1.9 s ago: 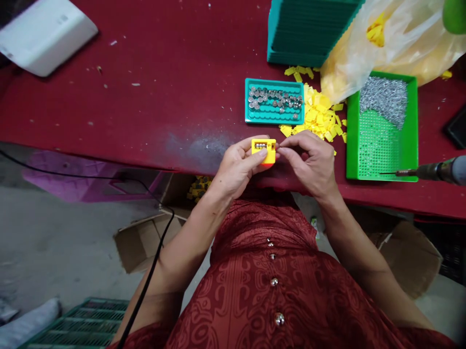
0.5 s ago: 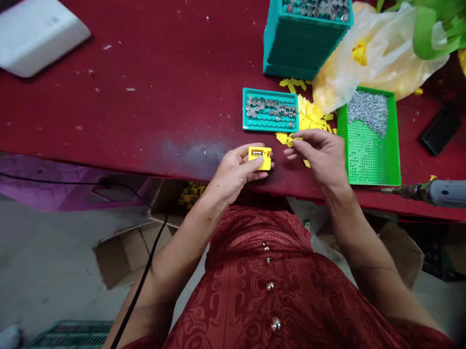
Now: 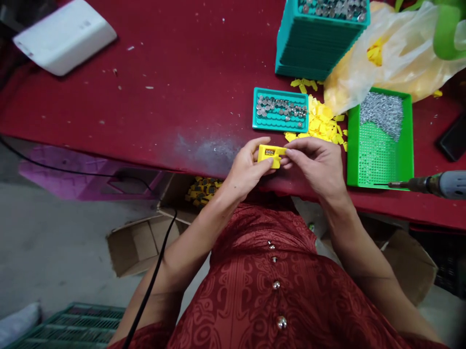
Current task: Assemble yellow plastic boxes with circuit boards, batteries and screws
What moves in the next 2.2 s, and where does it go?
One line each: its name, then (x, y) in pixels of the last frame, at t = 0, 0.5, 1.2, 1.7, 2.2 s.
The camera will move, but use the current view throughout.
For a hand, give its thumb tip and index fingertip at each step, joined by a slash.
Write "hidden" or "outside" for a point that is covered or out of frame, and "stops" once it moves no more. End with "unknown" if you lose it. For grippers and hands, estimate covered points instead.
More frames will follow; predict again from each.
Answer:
yellow plastic box with batteries: (269, 157) (273, 157) (276, 168) (299, 172) (311, 169)
small yellow battery cover: (281, 151) (276, 154) (277, 165) (300, 169) (313, 166)
left hand: (277, 159)/(272, 141) (279, 162)/(279, 141) (288, 175)/(284, 156) (313, 181)/(300, 162) (328, 176)/(312, 159)
right hand: (282, 150)/(284, 147) (279, 155)/(284, 154) (278, 167)/(277, 164) (318, 195)/(324, 199) unknown

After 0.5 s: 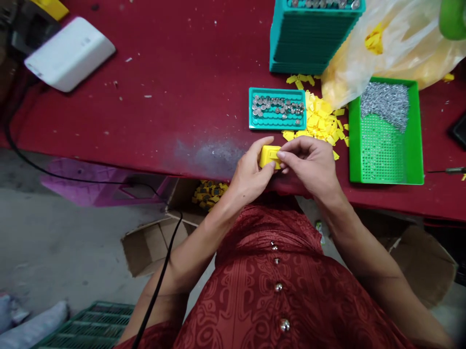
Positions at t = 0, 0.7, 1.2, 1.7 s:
yellow plastic box with batteries: (271, 157) (274, 168) (297, 171) (310, 167)
small yellow battery cover: (273, 154) (275, 164) (299, 168) (312, 163)
left hand: (277, 161)/(276, 140) (286, 175)/(282, 155) (312, 179)/(299, 160) (327, 174)/(311, 156)
right hand: (277, 155)/(281, 153) (276, 167)/(276, 163) (319, 193)/(325, 197) unknown

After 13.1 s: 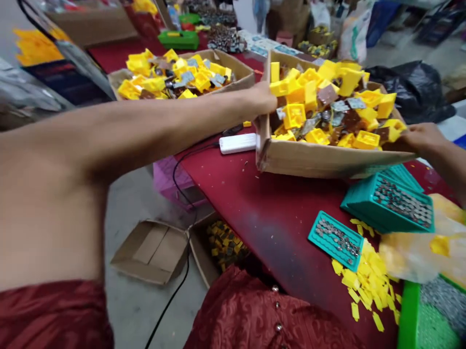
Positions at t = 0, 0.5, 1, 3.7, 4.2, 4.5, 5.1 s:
cardboard box of yellow casings: (331, 118) (324, 100) (318, 86) (325, 99) (319, 121) (315, 135) (311, 154)

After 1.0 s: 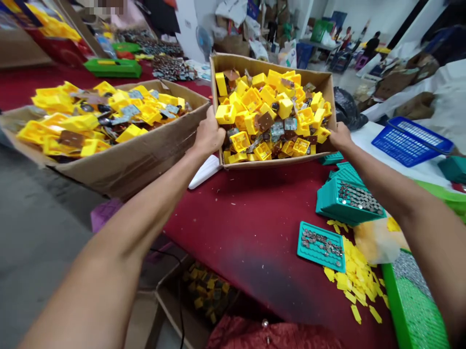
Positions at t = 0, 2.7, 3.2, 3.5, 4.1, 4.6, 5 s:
cardboard box of yellow casings: (272, 111) (281, 121) (280, 141) (280, 153) (282, 175) stops
open yellow plastic casing: hidden hidden hidden hidden hidden (292, 240) (282, 287)
left hand: (224, 132)/(221, 109) (229, 147)/(220, 126) unknown

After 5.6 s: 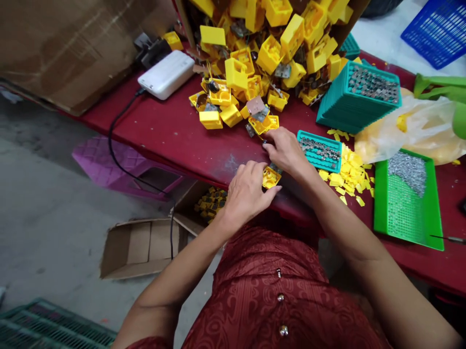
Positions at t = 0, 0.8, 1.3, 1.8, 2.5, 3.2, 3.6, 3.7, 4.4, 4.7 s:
open yellow plastic casing: (270, 178) (270, 179) (270, 174) (265, 174) (271, 184) (304, 176) (308, 179) stops
small circuit board with wired buzzer: (277, 167) (276, 164) (274, 162) (281, 165) (279, 167) (312, 163) (310, 158) (307, 158) stops
left hand: (274, 185)/(267, 167) (256, 154)/(253, 140) (269, 184)/(267, 164) (259, 183)/(267, 159) (267, 182)/(269, 179) (303, 165)/(312, 172) (311, 181)/(309, 169) (310, 183)/(307, 170) (313, 181)/(307, 170) (315, 183)/(308, 171)
right hand: (267, 144)/(263, 140) (275, 137)/(276, 133) (269, 144)/(266, 147) (296, 182)/(290, 176) (300, 186)/(299, 186) (327, 180)/(326, 178) (317, 181)/(314, 181) (315, 183)/(311, 181) (317, 181)/(311, 181) (320, 182)/(312, 186)

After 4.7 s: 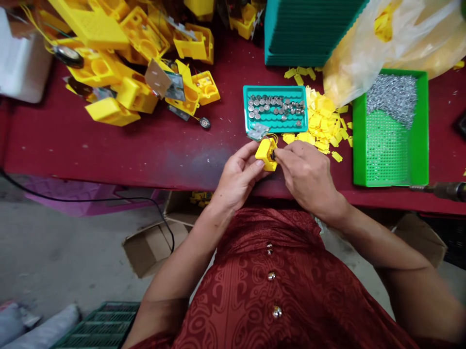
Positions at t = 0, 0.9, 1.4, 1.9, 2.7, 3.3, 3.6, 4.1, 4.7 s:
open yellow plastic casing: (267, 154) (264, 163) (266, 185) (255, 169) (255, 174) (254, 179) (262, 178) (262, 181) (265, 181)
small circuit board with wired buzzer: (258, 132) (270, 138) (286, 162) (271, 156) (260, 161) (261, 186) (262, 189) (265, 183) (266, 181)
left hand: (271, 161)/(265, 144) (283, 166)/(272, 152) (286, 189)/(276, 175) (269, 172)/(260, 157) (274, 179)/(264, 162) (252, 193)/(263, 164) (265, 185)/(269, 164) (268, 193)/(273, 163) (271, 191)/(276, 160)
right hand: (281, 154)/(276, 159) (304, 152)/(297, 150) (276, 149)/(279, 154) (264, 159)/(274, 147) (260, 163)/(262, 164) (265, 194)/(257, 198) (265, 192)/(258, 194) (267, 180)/(264, 185) (270, 174)/(265, 177)

